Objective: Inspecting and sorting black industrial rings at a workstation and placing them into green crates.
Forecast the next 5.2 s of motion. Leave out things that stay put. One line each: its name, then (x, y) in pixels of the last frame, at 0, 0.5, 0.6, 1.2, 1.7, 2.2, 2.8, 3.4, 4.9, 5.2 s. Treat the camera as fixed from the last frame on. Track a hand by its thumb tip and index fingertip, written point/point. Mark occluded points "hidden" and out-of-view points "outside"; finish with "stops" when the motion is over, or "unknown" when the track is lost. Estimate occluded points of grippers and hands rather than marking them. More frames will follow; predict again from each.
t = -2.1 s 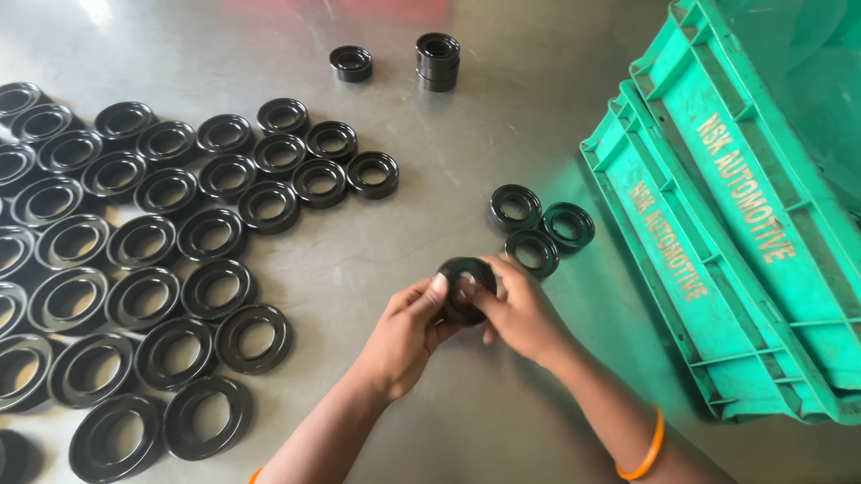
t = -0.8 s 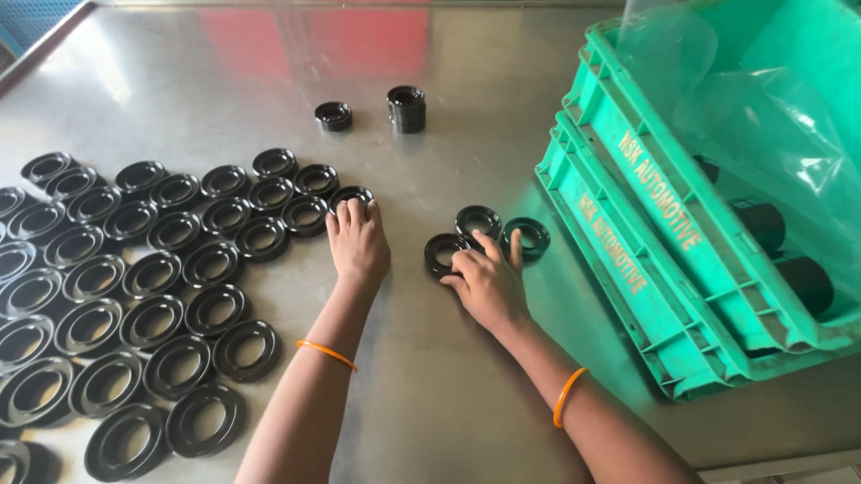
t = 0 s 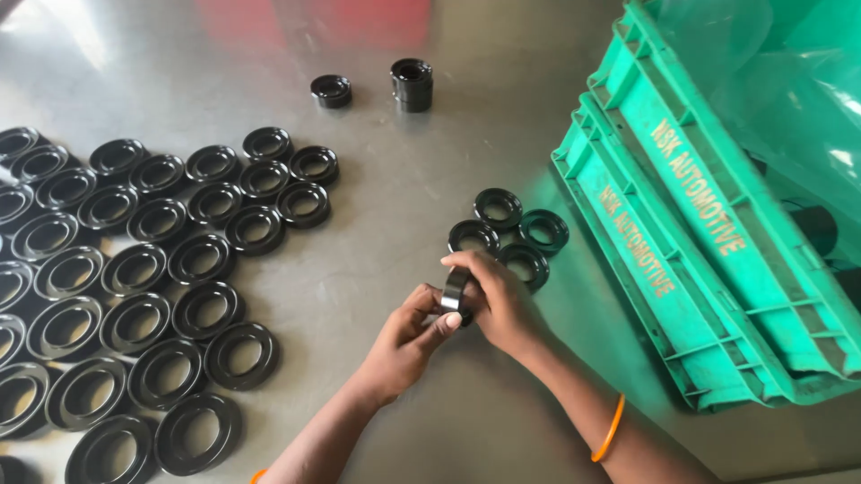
black ring: (457, 294) (458, 297) (457, 296) (433, 293) (410, 309) (429, 320) hidden hidden (487, 280) (487, 280)
black ring: (303, 204) (303, 204) (303, 204) (303, 204) (303, 204) (303, 204) (456, 285) (459, 295) (418, 311) (417, 296)
left hand: (455, 318)/(455, 317) (466, 331)/(456, 329) (465, 331)/(459, 330) (404, 286)/(439, 295) (367, 281)/(432, 288) (347, 252)/(342, 230) (446, 299)/(446, 289) (467, 325)/(472, 315) (371, 274)/(433, 280) (379, 258)/(407, 264)
right hand: (460, 278)/(454, 256) (463, 295)/(452, 269) (465, 295)/(452, 269) (452, 295)/(441, 282) (420, 331)/(421, 292) (422, 357)/(443, 336) (469, 274)/(476, 253) (465, 292)/(453, 256) (419, 336)/(416, 296) (404, 344)/(402, 316)

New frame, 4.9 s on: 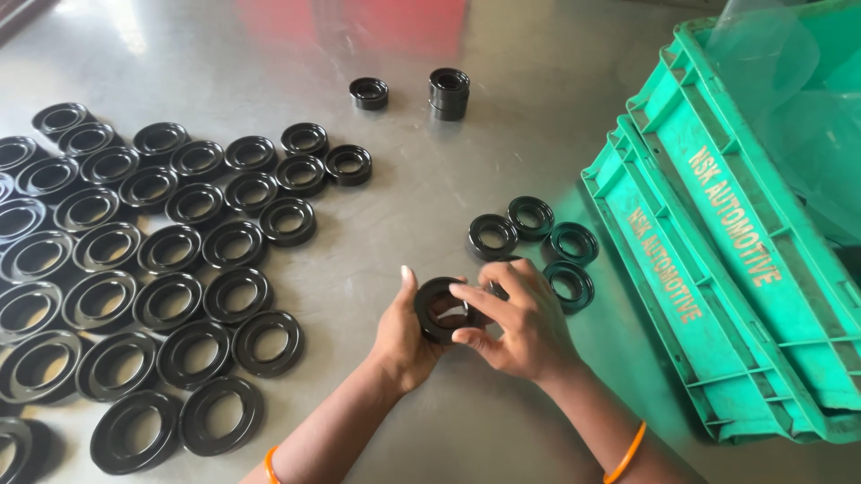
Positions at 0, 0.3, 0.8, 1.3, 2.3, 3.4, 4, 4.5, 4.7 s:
black ring: (447, 309) (445, 294) (473, 270) (480, 263) stops
black ring: (288, 221) (288, 221) (333, 251) (509, 303) (496, 299) (534, 260) (581, 234) (588, 235) (588, 235)
black ring: (268, 343) (268, 343) (268, 343) (268, 343) (268, 343) hidden (416, 271) (502, 293) (498, 301)
left hand: (400, 269)/(459, 281) (409, 254)/(434, 263) (355, 259)/(339, 246) (502, 321)/(504, 311) (481, 300)/(499, 294) (346, 290)/(312, 311) (429, 290)/(416, 286) (503, 326)/(506, 314) (504, 326)/(509, 317)
right hand: (448, 333)/(449, 293) (430, 340)/(431, 313) (464, 298)/(483, 284) (508, 287)/(499, 258) (505, 285)/(489, 258) (496, 289)/(524, 285) (549, 244)/(560, 230) (502, 285)/(492, 263) (502, 294)/(485, 271)

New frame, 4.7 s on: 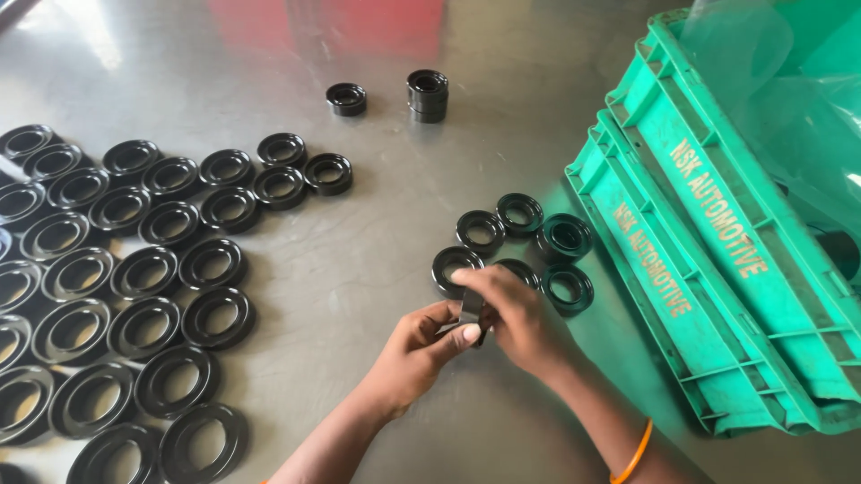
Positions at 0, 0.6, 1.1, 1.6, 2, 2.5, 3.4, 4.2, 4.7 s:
black ring: (472, 312) (466, 323) (417, 309) (426, 311) (521, 212) stops
black ring: (218, 317) (218, 317) (218, 317) (218, 317) (228, 305) (429, 286) (468, 313) (453, 301) (426, 316)
left hand: (480, 336)/(486, 327) (474, 333)/(483, 324) (368, 280)/(429, 282) (376, 277)/(424, 297) (264, 301)/(229, 304) (431, 300)/(426, 290) (472, 334)/(478, 324) (428, 294)/(455, 303) (376, 278)/(441, 284)
right hand: (480, 302)/(463, 280) (469, 311)/(454, 277) (426, 352)/(420, 321) (420, 353)/(414, 325) (493, 232)/(512, 227) (477, 282)/(472, 263) (480, 307)/(458, 272) (466, 301)/(456, 279) (433, 345)/(429, 301)

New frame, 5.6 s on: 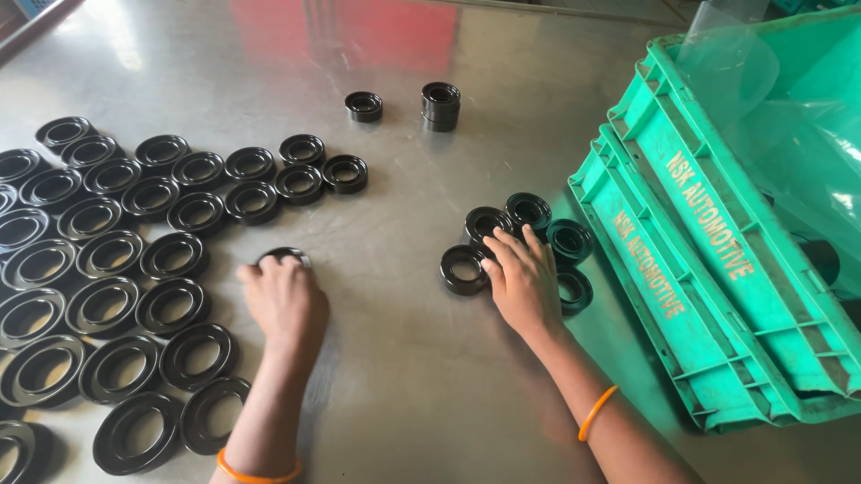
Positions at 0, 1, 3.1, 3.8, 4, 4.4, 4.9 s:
black ring: (284, 265) (488, 295) (607, 284) (591, 287) stops
black ring: (198, 358) (198, 358) hidden hidden (470, 305) (488, 306) (494, 325)
left hand: (303, 279)/(295, 270) (486, 321)/(484, 316) unknown
right hand: (487, 262)/(489, 243) (487, 299)/(473, 264) (578, 292)/(584, 276) (558, 293)/(564, 261) (500, 294)/(495, 268) (497, 305)/(481, 278) (503, 321)/(485, 277)

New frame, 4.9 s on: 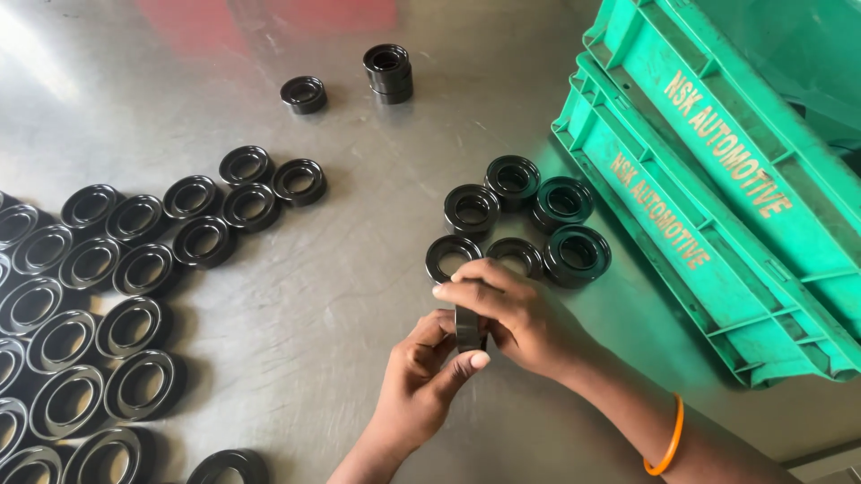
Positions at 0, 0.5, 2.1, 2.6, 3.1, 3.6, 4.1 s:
black ring: (468, 327) (444, 307) (502, 250) (512, 235) stops
black ring: (229, 472) (229, 472) (229, 452) (467, 311) (450, 321) (458, 316) (448, 319)
left hand: (484, 354)/(483, 335) (400, 309)/(439, 306) (256, 455)/(229, 448) (470, 351)/(460, 329) (458, 354)/(458, 344) (458, 357)/(458, 345) (444, 347)/(459, 332)
right hand: (480, 317)/(447, 276) (455, 314)/(446, 298) (479, 280)/(483, 253) (455, 334)/(436, 294) (450, 306)/(429, 287) (455, 315)/(440, 303) (447, 314)/(435, 322)

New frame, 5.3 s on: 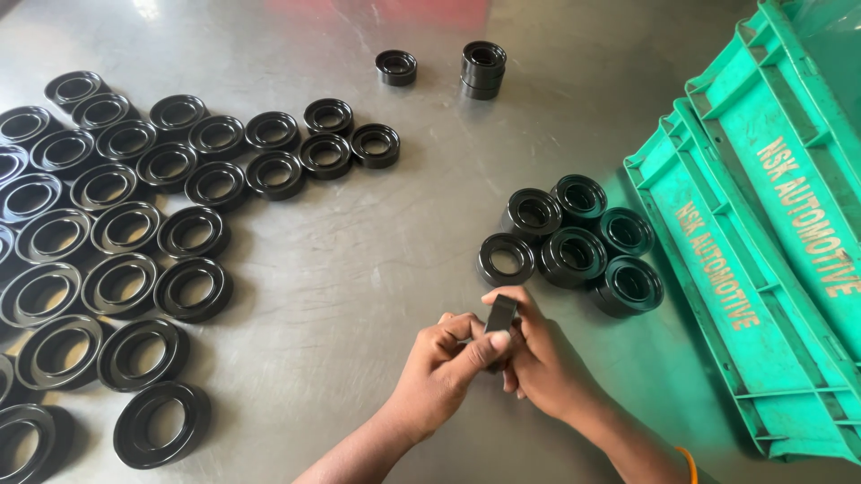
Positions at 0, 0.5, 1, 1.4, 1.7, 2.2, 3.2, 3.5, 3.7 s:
black ring: (500, 329) (503, 325) (503, 316) (502, 317) (500, 317) (449, 323) (501, 258) (504, 255) (514, 255)
black ring: (160, 423) (160, 423) (160, 423) (160, 423) (160, 423) (160, 423) (160, 423) (156, 391) (314, 352)
left hand: (500, 342)/(504, 355) (514, 359)/(519, 365) (510, 356)/(514, 356) (507, 351)/(511, 349) (504, 353)/(508, 347) (410, 287)/(454, 287) (294, 327)/(250, 318) (208, 411)/(168, 398) (326, 371)/(311, 357)
right hand: (502, 321)/(490, 301) (503, 324)/(484, 314) (498, 325)/(485, 304) (501, 320)/(488, 290) (497, 325)/(483, 297) (470, 347)/(457, 309) (485, 294)/(498, 288) (494, 281)/(505, 275) (487, 296)/(494, 274)

